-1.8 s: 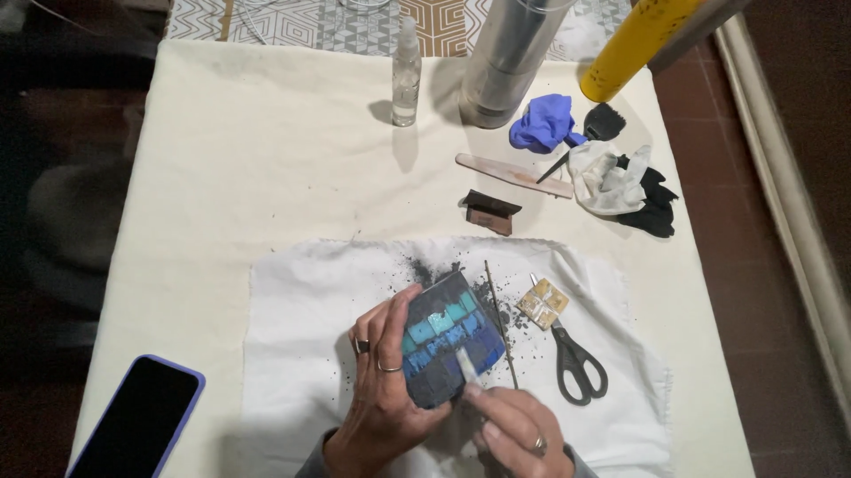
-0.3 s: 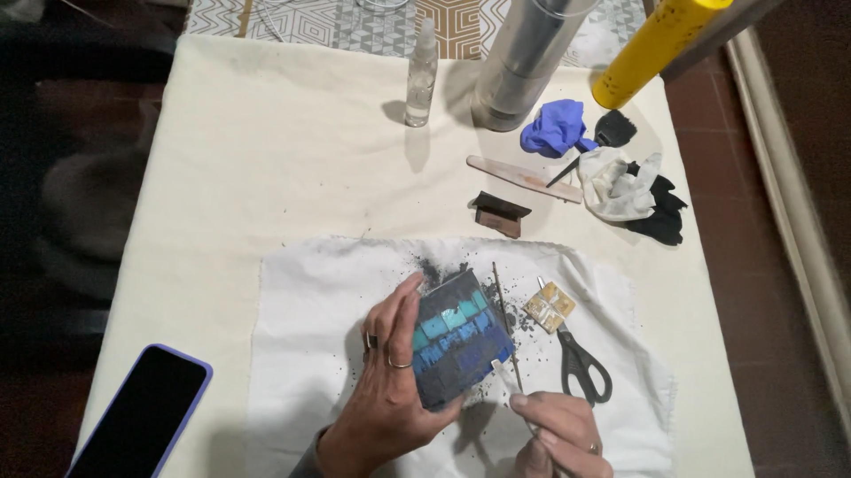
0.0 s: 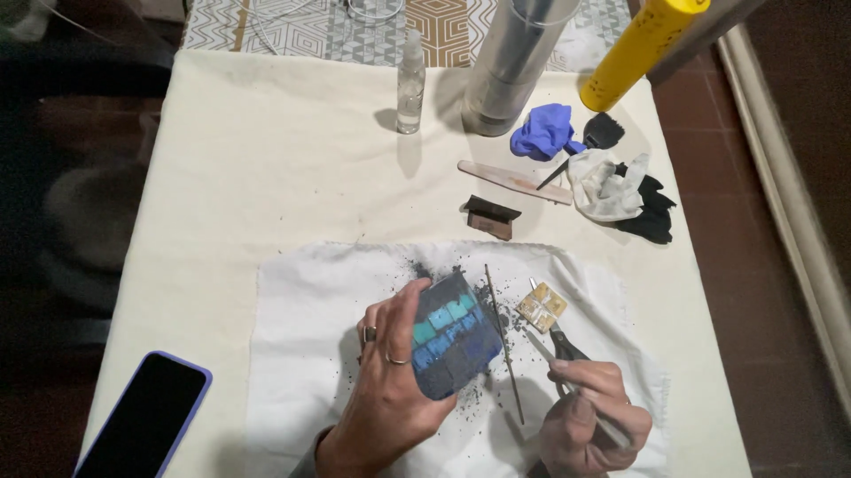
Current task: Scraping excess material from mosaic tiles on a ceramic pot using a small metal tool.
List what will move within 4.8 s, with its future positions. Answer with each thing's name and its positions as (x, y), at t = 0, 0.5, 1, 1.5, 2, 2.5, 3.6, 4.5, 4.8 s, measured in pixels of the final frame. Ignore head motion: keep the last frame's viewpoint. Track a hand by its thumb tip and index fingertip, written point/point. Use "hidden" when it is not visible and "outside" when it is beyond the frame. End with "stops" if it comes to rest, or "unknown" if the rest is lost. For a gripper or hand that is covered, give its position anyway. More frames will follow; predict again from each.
ceramic pot with blue mosaic tiles: (447, 337) (415, 314) (444, 344) (445, 341) (447, 337) (452, 333) (468, 319) stops
small flat metal scraping tool: (574, 386) (584, 369) (549, 308) (522, 304) (525, 306) (536, 308) (547, 302) (554, 308) (550, 310)
left hand: (466, 378)/(415, 283) (415, 348)/(477, 288) (465, 385)/(391, 323) (468, 369)/(396, 311) (464, 376)/(401, 311) (474, 367)/(412, 292) (488, 359)/(437, 272) stops
right hand: (582, 399)/(594, 397) (590, 381)/(614, 369) (568, 293)/(563, 269) (534, 285)/(549, 251) (535, 286)/(549, 254) (551, 292)/(571, 259) (560, 282)/(580, 250) (564, 293)/(588, 262) (562, 295)/(588, 263)

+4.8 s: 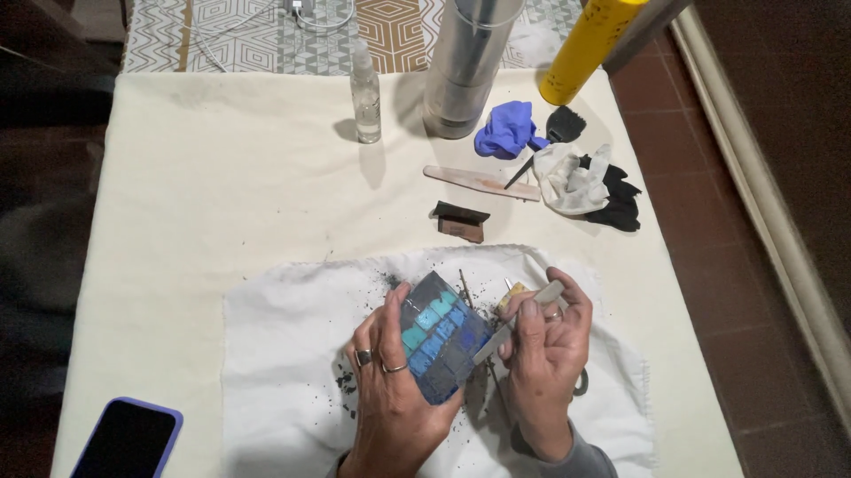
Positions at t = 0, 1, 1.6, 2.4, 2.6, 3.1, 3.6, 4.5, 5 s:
small flat metal scraping tool: (517, 320) (518, 332) (517, 332) (512, 331) (517, 329) (520, 335) (523, 346) (515, 352) (513, 329)
right hand: (528, 305)/(551, 269) (526, 325)/(563, 286) (525, 323)/(563, 286) (515, 323)/(552, 283) (523, 320)/(561, 279) (529, 325)/(562, 288) (533, 338)/(570, 304) (522, 346)/(562, 309) (522, 318)/(555, 281)

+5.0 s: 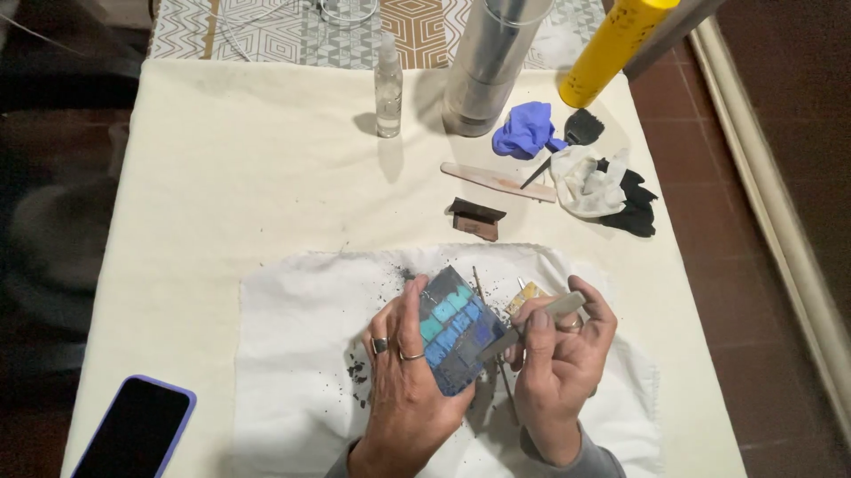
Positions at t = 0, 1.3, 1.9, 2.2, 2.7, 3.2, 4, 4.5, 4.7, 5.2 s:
small flat metal scraping tool: (529, 327) (523, 335) (521, 335) (520, 336) (562, 357) (473, 433) (473, 428) (468, 424) (489, 404) (539, 283)
right hand: (539, 316)/(573, 281) (527, 327)/(567, 290) (523, 327)/(562, 291) (522, 329)/(561, 292) (568, 354)/(619, 336) (462, 454)/(470, 458) (458, 449)/(472, 444) (456, 447)/(463, 432) (483, 434)/(485, 421) (557, 265)/(553, 237)

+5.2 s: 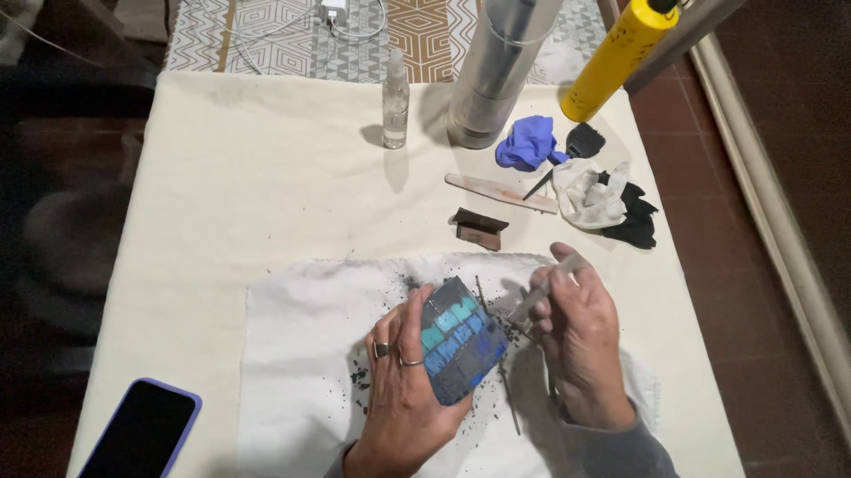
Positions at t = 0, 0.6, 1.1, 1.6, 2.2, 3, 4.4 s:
small flat metal scraping tool: (543, 289) (505, 292) (505, 302) (503, 300) (497, 302) (500, 304) (505, 304)
right hand: (560, 271)/(556, 244) (513, 276)/(530, 241) (511, 293)/(537, 254) (511, 285)/(534, 248) (499, 292)/(523, 250) (510, 295)/(535, 255) (512, 295)/(536, 255)

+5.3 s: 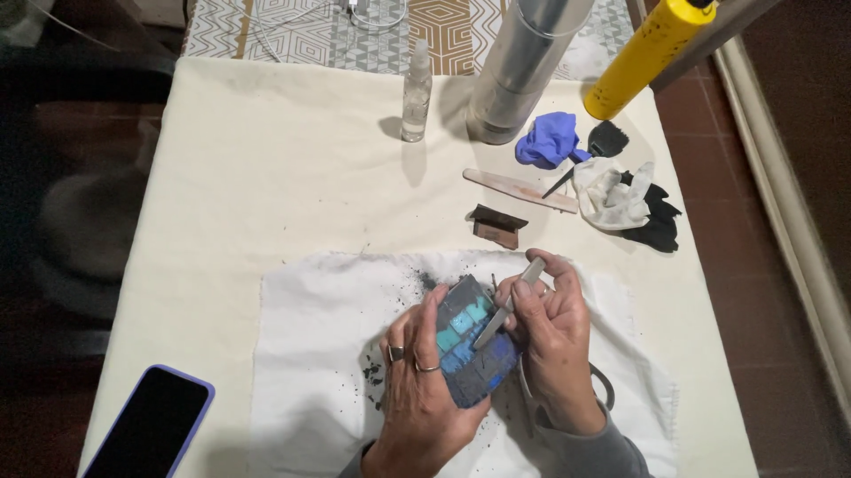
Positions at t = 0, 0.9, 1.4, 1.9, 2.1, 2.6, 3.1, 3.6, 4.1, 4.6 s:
small flat metal scraping tool: (509, 303) (534, 433) (523, 424) (514, 415) (521, 427) (518, 417) (520, 422) (518, 425) (522, 425) (531, 417)
left hand: (495, 380)/(438, 295) (482, 383)/(433, 294) (481, 384)/(432, 294) (482, 383)/(431, 293) (476, 385)/(430, 294) (470, 385)/(430, 292) (478, 381)/(429, 293) (478, 379)/(431, 293) (487, 382)/(429, 293) (487, 386)/(430, 295)
right hand: (518, 286)/(528, 250) (542, 445)/(569, 459) (529, 434)/(556, 450) (513, 431)/(528, 431) (528, 439)/(550, 460) (517, 428)/(542, 437) (514, 431)/(537, 437) (520, 437)/(544, 448) (527, 437)/(549, 445) (527, 427)/(553, 435)

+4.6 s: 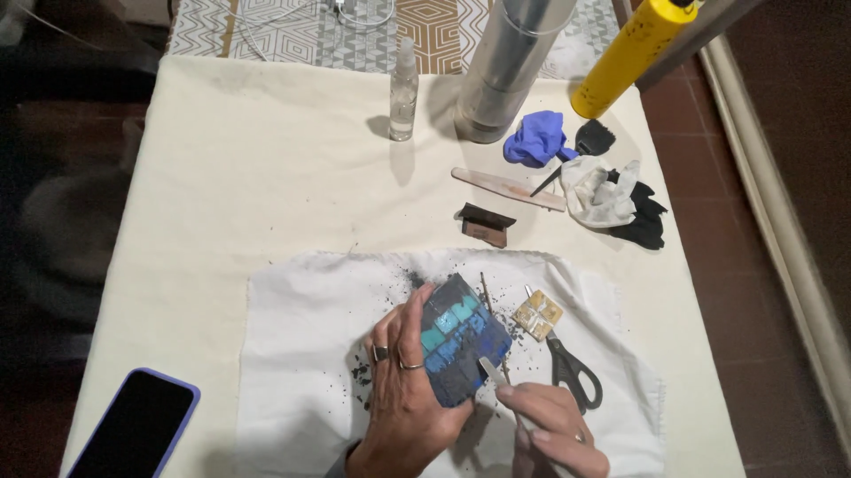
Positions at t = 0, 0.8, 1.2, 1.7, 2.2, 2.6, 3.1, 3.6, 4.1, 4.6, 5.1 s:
small flat metal scraping tool: (523, 416) (524, 415) (524, 412) (524, 419) (528, 417) (509, 405) (512, 426) (513, 428) (510, 414) (513, 426) (516, 426)
right hand: (519, 425)/(544, 433) (523, 425)/(547, 429) (518, 420)/(538, 424) (527, 431)/(548, 436) (530, 424)/(552, 428) (502, 415)/(513, 418) (514, 440)/(526, 444) (515, 444)/(526, 446) (515, 432)/(531, 435) (518, 441)/(532, 443) (521, 438)/(542, 444)

